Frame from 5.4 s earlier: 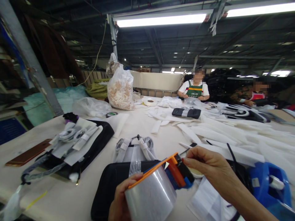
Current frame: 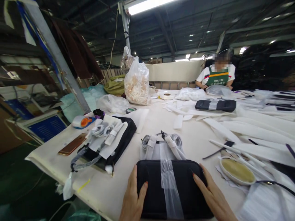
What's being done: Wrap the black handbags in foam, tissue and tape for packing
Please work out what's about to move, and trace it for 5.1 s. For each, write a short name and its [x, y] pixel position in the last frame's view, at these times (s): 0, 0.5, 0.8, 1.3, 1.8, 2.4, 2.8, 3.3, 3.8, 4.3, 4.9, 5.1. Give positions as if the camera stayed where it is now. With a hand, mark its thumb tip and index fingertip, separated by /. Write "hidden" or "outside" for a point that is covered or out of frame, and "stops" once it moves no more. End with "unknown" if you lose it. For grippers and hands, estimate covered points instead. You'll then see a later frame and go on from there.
black handbag with taped band and wrapped coiled straps: [168, 181] [167, 180] [168, 178] [166, 174] [166, 173] [166, 174] [165, 168] [164, 168] [166, 172] stops
left hand: [141, 182]/[134, 167] [138, 174]/[133, 162] [150, 154]/[147, 151] [149, 153]/[147, 145] [149, 152]/[148, 144] [148, 144]/[151, 140] [152, 152]/[153, 145] [149, 147]/[147, 143] [149, 145]/[148, 143] [153, 141]/[151, 141] [154, 140]/[153, 140] [153, 139]/[153, 143]

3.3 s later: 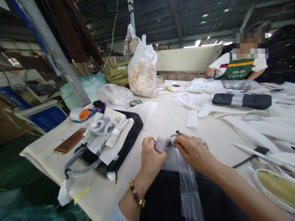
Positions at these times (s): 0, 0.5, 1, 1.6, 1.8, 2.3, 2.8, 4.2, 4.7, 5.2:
black handbag with taped band and wrapped coiled straps: [185, 187] [188, 193] [187, 190] [187, 189] [186, 190] [187, 191] [188, 191] [191, 195] [189, 194] [191, 190]
left hand: [161, 152]/[159, 148] [163, 152]/[161, 149] [168, 147]/[164, 144] [168, 145]/[165, 143] [167, 144]/[166, 147] [167, 146]/[165, 152] [166, 148]/[164, 153] [160, 148]/[155, 143] [184, 147]/[191, 141] [187, 157]/[191, 146]
right hand: [175, 144]/[173, 146] [176, 155]/[174, 158] [158, 137]/[160, 140] [155, 138]/[161, 137] [160, 139]/[162, 139] [162, 136]/[162, 136] [161, 138]/[161, 138] [197, 140]/[195, 143] [195, 162]/[202, 153] [205, 157]/[204, 150]

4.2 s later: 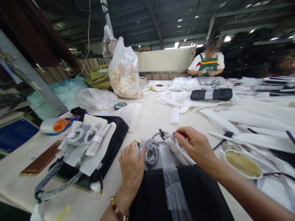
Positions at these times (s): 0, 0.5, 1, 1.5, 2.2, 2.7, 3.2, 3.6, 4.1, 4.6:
black handbag with taped band and wrapped coiled straps: [171, 186] [172, 186] [173, 181] [174, 183] [173, 178] [171, 167] [170, 158] [168, 175] [171, 181] [172, 184]
left hand: [144, 149]/[139, 144] [165, 143]/[171, 137] [169, 152]/[172, 141] [164, 143]/[167, 133] [185, 132]/[178, 135] unknown
right hand: [173, 135]/[173, 138] [176, 155]/[181, 146] [182, 149]/[182, 143] [185, 142]/[182, 144] [183, 145]/[183, 145] unknown

